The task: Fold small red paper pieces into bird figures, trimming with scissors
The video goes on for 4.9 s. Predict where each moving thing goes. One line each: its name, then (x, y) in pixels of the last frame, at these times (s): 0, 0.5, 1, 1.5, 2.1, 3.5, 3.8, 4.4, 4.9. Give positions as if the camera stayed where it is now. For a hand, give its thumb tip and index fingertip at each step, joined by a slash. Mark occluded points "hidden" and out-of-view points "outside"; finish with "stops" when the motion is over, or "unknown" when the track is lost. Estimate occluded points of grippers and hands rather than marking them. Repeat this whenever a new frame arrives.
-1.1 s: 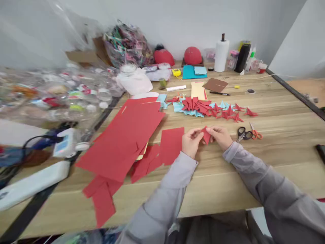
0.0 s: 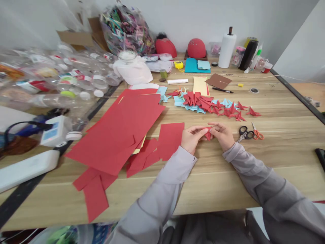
right hand: (207, 130)/(208, 127) (209, 127)/(209, 130) (209, 126)/(208, 130) (210, 124)/(213, 134) (208, 128)/(212, 135) (208, 128)/(209, 133) (209, 128)/(210, 134) (213, 124)/(213, 130) (206, 130)/(209, 137)

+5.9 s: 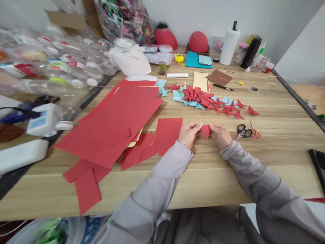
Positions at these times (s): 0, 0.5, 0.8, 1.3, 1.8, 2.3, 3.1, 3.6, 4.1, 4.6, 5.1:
small folded red paper: (206, 131) (207, 128) (206, 127) (204, 130) (208, 129) (209, 127) (203, 123) (203, 123) (200, 126) (199, 129) (197, 127)
left hand: (206, 123)/(203, 129) (207, 129)/(205, 122) (205, 125)/(203, 121) (204, 122)/(202, 128) (206, 130)/(205, 126) (211, 129)/(207, 124) (206, 123)/(202, 124) (203, 121)/(201, 121) (204, 123)/(202, 126) (203, 122)/(201, 124) (208, 127)/(203, 125)
right hand: (209, 123)/(208, 130) (210, 121)/(208, 129) (206, 128)/(207, 129) (205, 129)/(206, 126) (208, 125)/(209, 124) (210, 122)/(210, 121) (203, 127)/(206, 133) (203, 127)/(204, 133) (203, 128)/(203, 134) (201, 131)/(202, 137) (201, 131)/(202, 137)

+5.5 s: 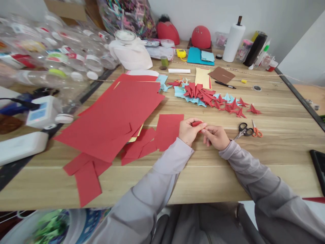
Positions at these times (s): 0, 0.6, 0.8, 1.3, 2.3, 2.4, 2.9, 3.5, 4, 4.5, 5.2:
small folded red paper: (198, 125) (199, 126) (200, 126) (204, 121) (207, 122) (206, 122) (201, 121) (201, 121) (200, 123) (204, 119) (206, 122)
left hand: (209, 124)/(203, 124) (207, 121)/(203, 124) (201, 114)/(203, 124) (207, 121)/(203, 122) (208, 125)/(205, 116) (208, 125)/(205, 116) (207, 122)/(205, 119) (206, 118)/(205, 119) (207, 120)/(204, 121) (208, 121)/(207, 121) (205, 119)/(205, 120)
right hand: (200, 131)/(203, 138) (201, 130)/(202, 138) (202, 129)/(203, 136) (204, 127)/(205, 131) (205, 124)/(202, 132) (205, 123)/(201, 132) (204, 125)/(203, 131) (204, 125)/(202, 130) (203, 127)/(199, 133) (206, 122)/(203, 128) (204, 123)/(209, 125)

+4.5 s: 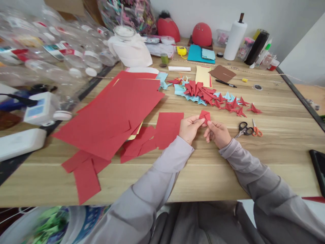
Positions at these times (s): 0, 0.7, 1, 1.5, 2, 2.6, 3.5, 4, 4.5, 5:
small folded red paper: (205, 118) (206, 120) (208, 121) (205, 122) (205, 122) (207, 121) (208, 124) (206, 123) (205, 124) (210, 124)
left hand: (209, 119)/(207, 119) (205, 117)/(205, 119) (207, 119)/(207, 120) (203, 118)/(203, 117) (204, 124)/(206, 118) (207, 122)/(206, 117) (206, 124)/(206, 126) (204, 121)/(202, 119) (204, 121)/(204, 120) (209, 125)/(207, 120)
right hand: (206, 120)/(203, 126) (205, 122)/(209, 124) (207, 121)/(208, 123) (206, 121)/(209, 125) (208, 120)/(209, 122) (210, 119)/(212, 121) (209, 122)/(209, 116) (209, 120)/(210, 125) (210, 121)/(208, 120) (213, 119)/(209, 118)

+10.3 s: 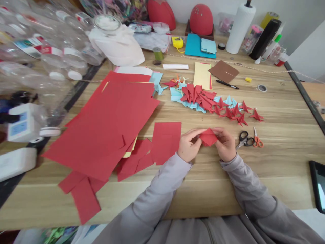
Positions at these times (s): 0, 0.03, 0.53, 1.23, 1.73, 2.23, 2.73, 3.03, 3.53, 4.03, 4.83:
small folded red paper: (209, 138) (209, 137) (208, 139) (208, 141) (209, 139) (206, 142) (206, 142) (206, 144) (205, 145) (209, 139) (211, 139)
left hand: (202, 137)/(208, 131) (201, 137)/(208, 131) (204, 137)/(209, 134) (205, 137)/(207, 130) (209, 141)/(210, 132) (207, 136)/(209, 135) (208, 135)/(210, 133) (208, 135)/(211, 134) (211, 138)/(211, 137) (204, 131)/(206, 130) (210, 135)/(209, 135)
right hand: (210, 137)/(211, 131) (210, 137)/(211, 131) (210, 138)/(212, 132) (208, 137)/(209, 131) (209, 136)/(210, 135) (206, 140)/(206, 139) (205, 140)/(206, 141) (205, 141)/(206, 142) (205, 141)/(207, 144) (209, 136)/(209, 135) (209, 137)/(210, 134)

